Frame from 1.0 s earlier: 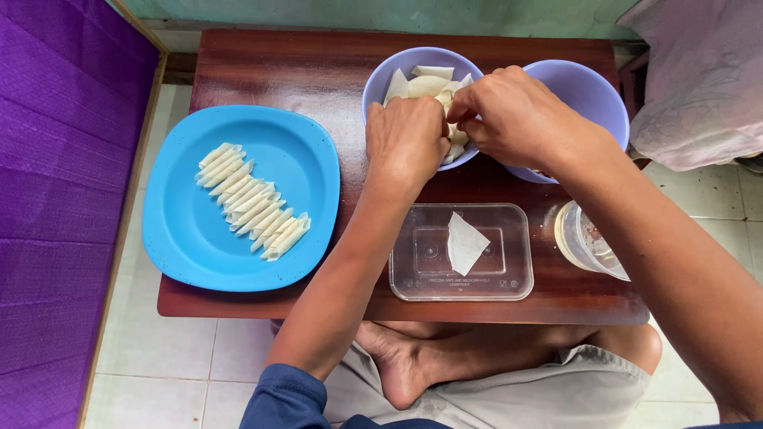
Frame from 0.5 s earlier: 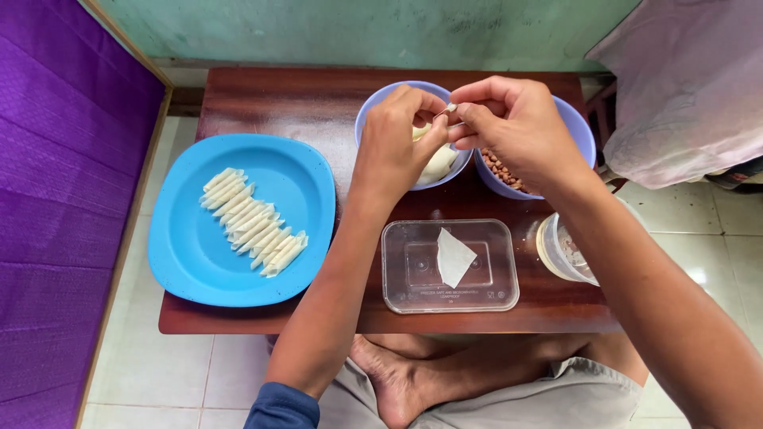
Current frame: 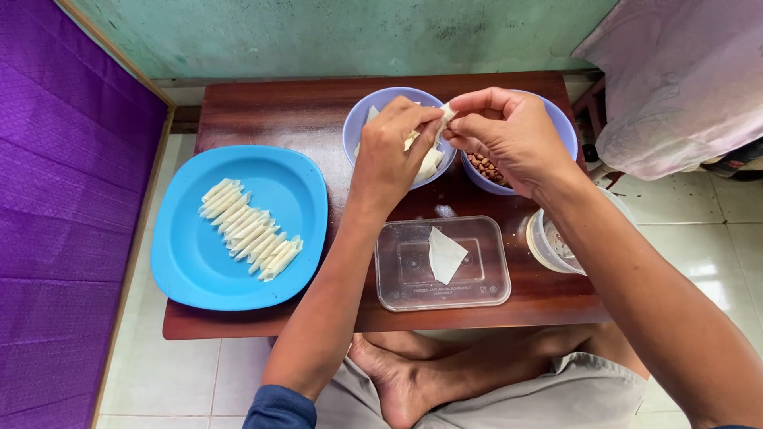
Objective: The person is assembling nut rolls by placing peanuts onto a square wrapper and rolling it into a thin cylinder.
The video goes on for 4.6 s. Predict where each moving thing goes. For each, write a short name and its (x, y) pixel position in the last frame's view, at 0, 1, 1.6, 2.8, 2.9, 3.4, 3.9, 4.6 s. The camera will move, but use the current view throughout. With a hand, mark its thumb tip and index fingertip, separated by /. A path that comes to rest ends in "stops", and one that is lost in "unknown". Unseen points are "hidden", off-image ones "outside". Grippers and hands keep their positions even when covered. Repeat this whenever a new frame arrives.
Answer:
left hand: (437, 120)/(442, 118) (449, 184)/(466, 161) (441, 186)/(466, 157) (453, 186)/(462, 176) (453, 186)/(462, 176) (453, 186)/(462, 175) (455, 186)/(464, 174) (474, 171)/(484, 161)
right hand: (453, 126)/(454, 105) (483, 183)/(473, 156) (519, 152)/(506, 146) (514, 152)/(491, 142) (518, 152)/(501, 144) (534, 154)/(512, 148) (501, 159)/(493, 152) (485, 226)/(478, 210)

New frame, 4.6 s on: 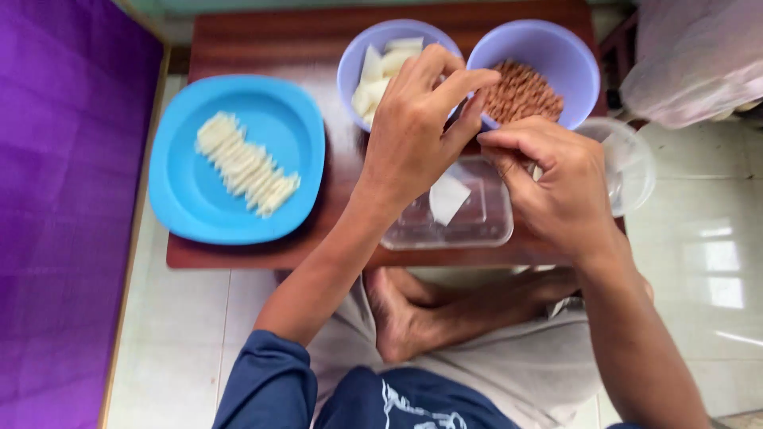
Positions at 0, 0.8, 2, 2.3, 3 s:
flat white wedge-shaped wrapper: (447, 198) (436, 195) stops
left hand: (481, 95)/(493, 81) (424, 222)/(425, 219) (428, 216)/(428, 213) (431, 220)/(429, 212) (428, 223)/(431, 213)
right hand: (489, 158)/(483, 141) (434, 216)/(430, 214) (435, 217)/(436, 200) (438, 219)/(440, 207) (439, 223)/(436, 209)

